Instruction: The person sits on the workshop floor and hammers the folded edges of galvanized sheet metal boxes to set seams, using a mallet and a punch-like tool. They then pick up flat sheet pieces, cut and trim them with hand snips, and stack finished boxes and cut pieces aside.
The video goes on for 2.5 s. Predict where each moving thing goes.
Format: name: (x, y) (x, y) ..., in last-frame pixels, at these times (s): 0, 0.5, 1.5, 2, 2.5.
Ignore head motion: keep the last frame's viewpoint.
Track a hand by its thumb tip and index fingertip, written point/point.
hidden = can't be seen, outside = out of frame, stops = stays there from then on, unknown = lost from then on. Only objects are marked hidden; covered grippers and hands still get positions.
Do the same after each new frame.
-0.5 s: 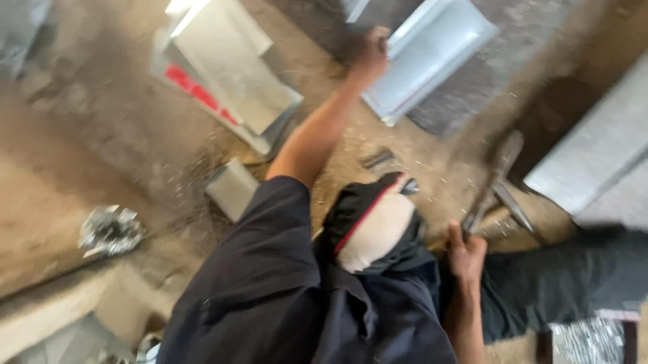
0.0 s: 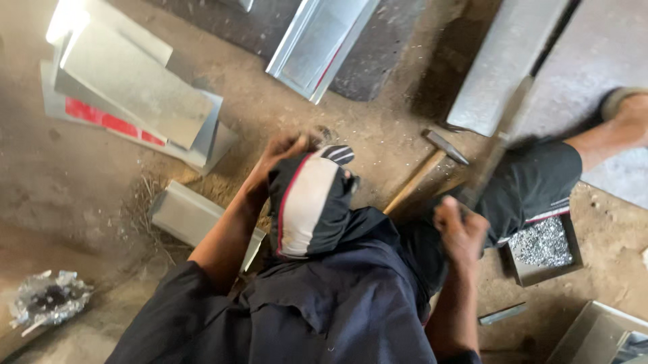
metal hand snips: (496, 147) (515, 301) (499, 299) (490, 298) (490, 298)
open galvanized sheet metal box: hidden hidden outside outside (501, 60)
left hand: (307, 144)/(317, 137) (349, 185)/(352, 182) outside (357, 18)/outside (428, 87)/(396, 58)
right hand: (450, 200)/(442, 219) (482, 299)/(470, 314) (641, 79)/outside (473, 154)/(484, 142) (474, 129)/(518, 120)

